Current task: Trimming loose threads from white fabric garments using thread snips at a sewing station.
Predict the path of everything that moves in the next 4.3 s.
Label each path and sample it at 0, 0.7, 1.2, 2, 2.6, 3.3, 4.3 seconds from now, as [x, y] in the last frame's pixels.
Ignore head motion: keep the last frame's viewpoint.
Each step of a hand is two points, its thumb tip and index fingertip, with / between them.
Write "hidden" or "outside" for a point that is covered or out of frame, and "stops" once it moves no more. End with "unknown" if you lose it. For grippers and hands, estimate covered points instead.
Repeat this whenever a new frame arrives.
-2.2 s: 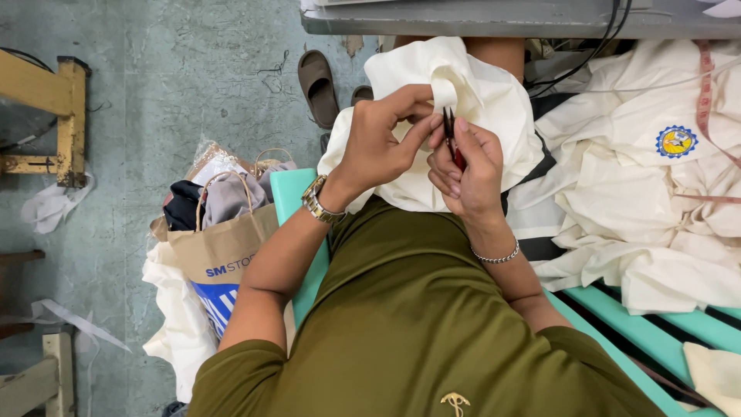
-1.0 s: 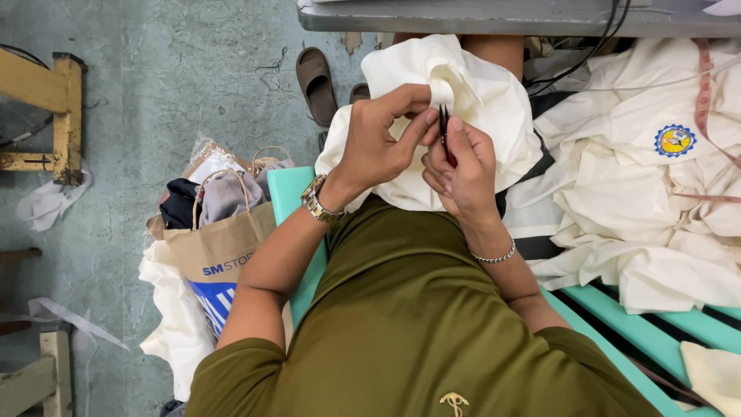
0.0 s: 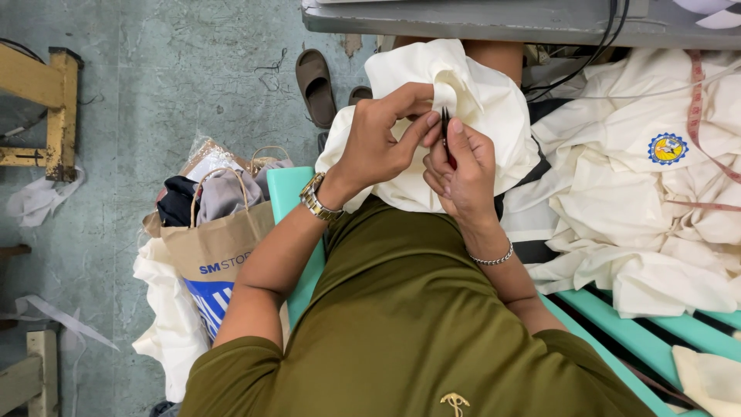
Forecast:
white garment with logo: [469, 104] [466, 104] [468, 104] [472, 108] [468, 108] [451, 133] [456, 120]
red-handled thread snips: [447, 137] [446, 129] [447, 139] [446, 138] [449, 125] [504, 117] hidden
left hand: [430, 114]/[443, 100] [434, 119]/[446, 101] [429, 117]/[441, 103] [428, 123]/[444, 107] [434, 122]/[446, 105] [423, 113]/[419, 115] [411, 105]/[399, 88]
right hand: [458, 118]/[428, 143] [460, 120]/[435, 151] [459, 120]/[429, 147] [459, 123]/[428, 152] [464, 120]/[439, 153] [486, 106]/[521, 70] [436, 128]/[437, 125]

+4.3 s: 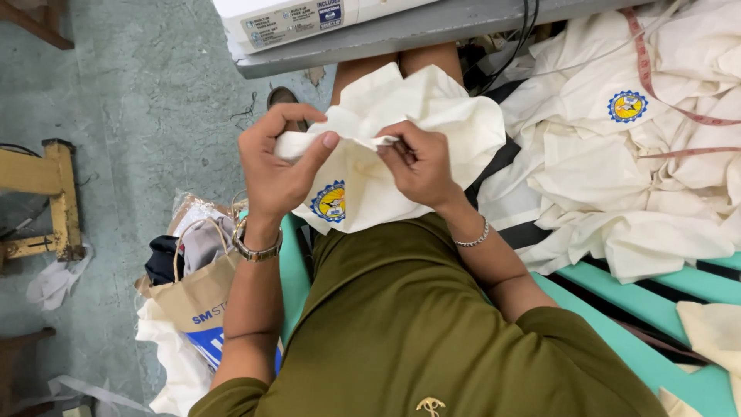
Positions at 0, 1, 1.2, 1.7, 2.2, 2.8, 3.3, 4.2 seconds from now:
left hand: [336, 131]/[322, 119] [373, 141]/[373, 140] [367, 144]/[369, 142] [363, 145]/[368, 141] [361, 144]/[369, 142] [368, 149]/[368, 134] [364, 138]/[372, 147] [366, 142]/[373, 147]
right hand: [377, 144]/[376, 140] [396, 159]/[367, 183] [397, 159]/[366, 175] [392, 157]/[364, 175] [391, 160]/[363, 177] [393, 152]/[375, 178] [396, 150]/[377, 176] [400, 148]/[376, 174]

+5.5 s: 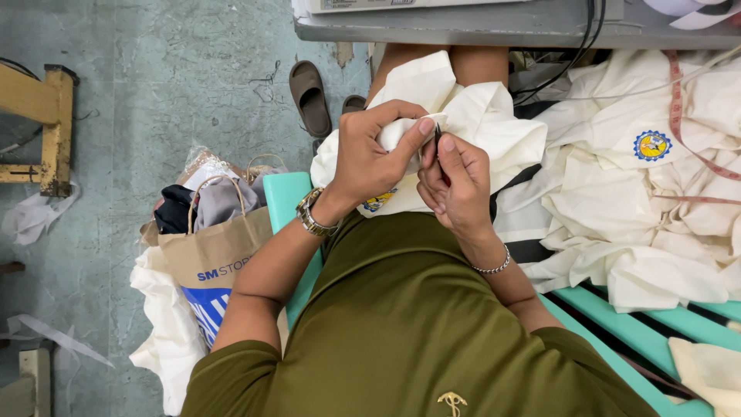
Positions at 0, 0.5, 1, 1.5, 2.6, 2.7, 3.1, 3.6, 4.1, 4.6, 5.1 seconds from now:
white garment with logo: [446, 118] [445, 120] [444, 119] [443, 119] [441, 118] [443, 117] [426, 120] [435, 117] [441, 120] [433, 125] [428, 117]
red-handled thread snips: [438, 145] [436, 144] [439, 152] [435, 141] [437, 139] [439, 143] [472, 138] [469, 136] [495, 119] [465, 138] [455, 136]
left hand: [426, 118]/[433, 123] [426, 114]/[432, 120] [432, 116]/[439, 121] [426, 116]/[431, 122] [427, 115]/[435, 117] [425, 113]/[432, 116] [437, 131]/[443, 127] [439, 133]/[448, 140] [433, 132]/[439, 115] [424, 128]/[432, 109] [429, 132]/[437, 114]
right hand: [448, 136]/[423, 166] [445, 138]/[419, 161] [451, 135]/[423, 163] [445, 136]/[424, 165] [449, 133]/[431, 164] [450, 132]/[429, 162] [457, 132]/[448, 128] [456, 133]/[442, 140] [479, 108]/[472, 109] [443, 129]/[449, 127] [437, 126]/[438, 134]

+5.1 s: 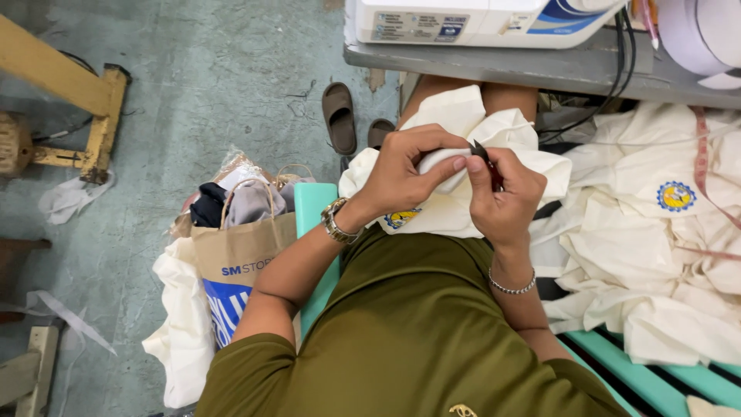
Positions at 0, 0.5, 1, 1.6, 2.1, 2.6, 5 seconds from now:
white garment with logo: [465, 145] [462, 161] [452, 166] [455, 161] [463, 146] [462, 158] [509, 182]
red-handled thread snips: [489, 166] [493, 170] [485, 175] [488, 180] [484, 179] [500, 180] hidden
left hand: [466, 159]/[475, 143] [459, 148]/[460, 136] [445, 138]/[449, 138] [444, 149]/[442, 165] [444, 154]/[439, 175] [446, 157]/[436, 177] [379, 101]/[373, 109]
right hand: [473, 154]/[472, 162] [482, 160]/[485, 155] [468, 166]/[481, 162] [467, 171]/[484, 167] [462, 168]/[480, 169] [480, 172]/[501, 165] [740, 274]/[732, 294]

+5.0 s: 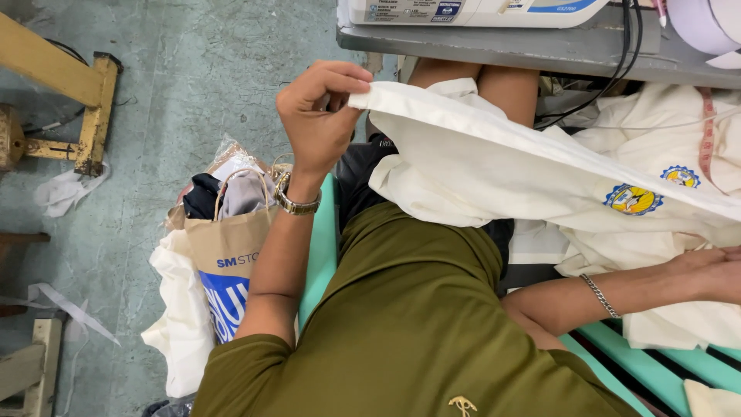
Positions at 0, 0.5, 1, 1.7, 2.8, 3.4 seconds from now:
white garment with logo: [509, 168] [499, 162] [490, 168] [458, 159] stops
red-handled thread snips: hidden hidden hidden [550, 137] [489, 146] [517, 138]
left hand: [373, 84]/[366, 93] [379, 102]/[365, 124] [374, 105]/[377, 118] [393, 112]/[398, 110] [444, 138]/[446, 126] [439, 136]/[439, 124]
right hand: outside/[734, 278] outside/[739, 282] outside [533, 124]/[521, 145] [456, 130]/[457, 125] [501, 126]/[489, 131]

